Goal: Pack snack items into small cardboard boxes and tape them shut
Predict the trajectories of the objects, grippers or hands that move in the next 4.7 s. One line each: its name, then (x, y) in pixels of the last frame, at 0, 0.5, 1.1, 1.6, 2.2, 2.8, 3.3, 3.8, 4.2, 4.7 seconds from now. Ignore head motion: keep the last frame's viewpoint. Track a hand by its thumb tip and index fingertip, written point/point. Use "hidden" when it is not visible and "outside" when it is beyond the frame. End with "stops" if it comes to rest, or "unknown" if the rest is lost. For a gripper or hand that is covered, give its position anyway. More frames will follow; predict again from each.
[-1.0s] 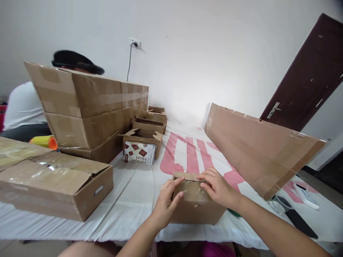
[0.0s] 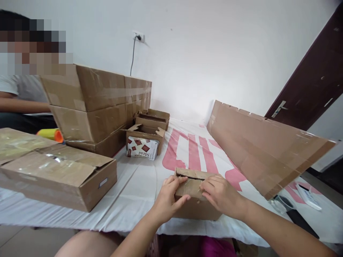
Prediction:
small brown cardboard box: (197, 195) (200, 194) (202, 194) (202, 194) (201, 193) (200, 193) (198, 194) (195, 189) (197, 187) (197, 186)
green utility knife: (236, 209) (236, 209) (232, 207) (252, 198) (232, 194) (227, 186) (208, 192) (206, 167) (221, 154) (236, 162)
left hand: (189, 195)/(188, 180) (190, 199)/(188, 182) (190, 197)/(188, 182) (191, 197)/(190, 184) stops
right hand: (206, 191)/(203, 193) (215, 180)/(214, 183) (236, 214)/(229, 199) (254, 207)/(250, 193) (238, 199)/(227, 188) (227, 194)/(222, 177) (209, 191)/(206, 189) (204, 174)/(206, 173) (212, 165)/(216, 164) (223, 166)/(228, 167)

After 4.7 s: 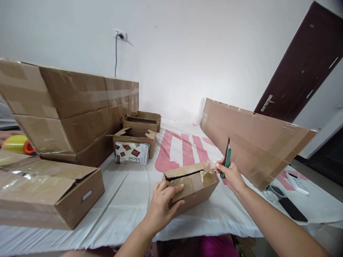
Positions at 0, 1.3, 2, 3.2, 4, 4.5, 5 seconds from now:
green utility knife: (227, 158) (239, 193) (239, 199) (224, 193) (218, 191) (240, 187) (225, 189)
left hand: (182, 200)/(183, 187) (179, 198)/(181, 188) (179, 198)/(181, 189) (181, 202)/(183, 194) (181, 203)/(185, 196) (181, 201)/(184, 191) (192, 179)/(189, 171)
right hand: (215, 164)/(220, 164) (239, 198)/(230, 186) (240, 204)/(230, 191) (229, 197)/(221, 185) (224, 199)/(217, 185) (240, 189)/(237, 181) (228, 195)/(220, 183)

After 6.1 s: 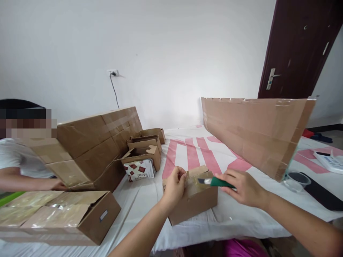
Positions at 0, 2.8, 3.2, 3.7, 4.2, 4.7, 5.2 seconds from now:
small brown cardboard box: (192, 194) (194, 193) (194, 187) (192, 192) (191, 192) (183, 194) (153, 184)
green utility knife: (219, 183) (232, 210) stops
colorful printed snack bag: hidden (189, 188) (189, 188) (186, 191) (187, 186) (180, 185) (201, 174)
left hand: (186, 174)/(185, 176) (166, 204)/(174, 211) (182, 217)/(180, 197) (181, 221)/(182, 205) (162, 207)/(167, 192) (166, 198)/(156, 178) (130, 171)/(126, 168)

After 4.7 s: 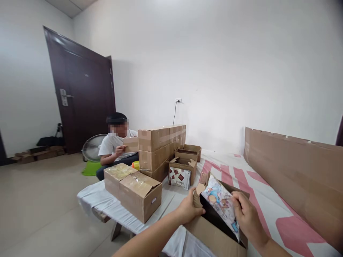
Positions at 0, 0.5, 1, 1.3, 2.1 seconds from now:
small brown cardboard box: (217, 220) (189, 194) (181, 189) stops
colorful printed snack bag: (222, 203) (243, 204) (236, 234) (235, 227) (230, 237)
left hand: (203, 211)/(196, 189) (178, 173)/(175, 170) (216, 226)/(223, 215) (222, 227)/(220, 209) (191, 226)/(178, 215)
right hand: (232, 199)/(230, 200) (257, 201)/(257, 207) (243, 236)/(243, 221) (249, 241)/(247, 222) (234, 222)/(234, 221)

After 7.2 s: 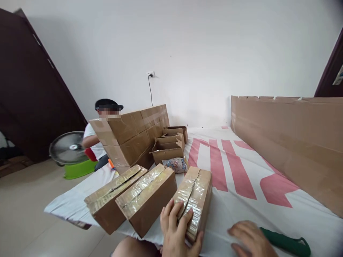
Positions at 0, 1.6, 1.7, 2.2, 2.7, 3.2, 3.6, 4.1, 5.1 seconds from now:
green utility knife: (284, 242) hidden hidden (288, 234) stops
long taped cardboard box: (193, 200) (224, 222) (223, 221) (224, 231) (223, 223) (229, 225) (231, 225) (232, 224) (232, 221)
left hand: (196, 229)/(193, 214) (196, 231)/(193, 209) (192, 230)/(186, 208) (189, 235)/(196, 241) (192, 248)/(199, 237) outside/(197, 242) (186, 235)/(187, 226) (189, 219)/(194, 217) (194, 215)/(191, 211)

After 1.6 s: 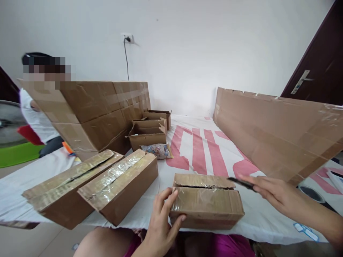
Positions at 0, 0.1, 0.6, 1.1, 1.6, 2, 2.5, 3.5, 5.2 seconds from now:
long taped cardboard box: (206, 201) (207, 200) (206, 209) (205, 202) (209, 202) (210, 202) (211, 201) (211, 199) (202, 196)
small blue and white label sticker: hidden hidden hidden hidden (171, 198) (171, 198) (172, 198) (172, 196) (228, 255)
left hand: (178, 212)/(178, 193) (175, 211)/(171, 192) (172, 217)/(179, 221) (174, 227)/(182, 217) (174, 237)/(180, 221) (168, 216)/(169, 209) (171, 202)/(176, 199) (177, 198)/(173, 194) unknown

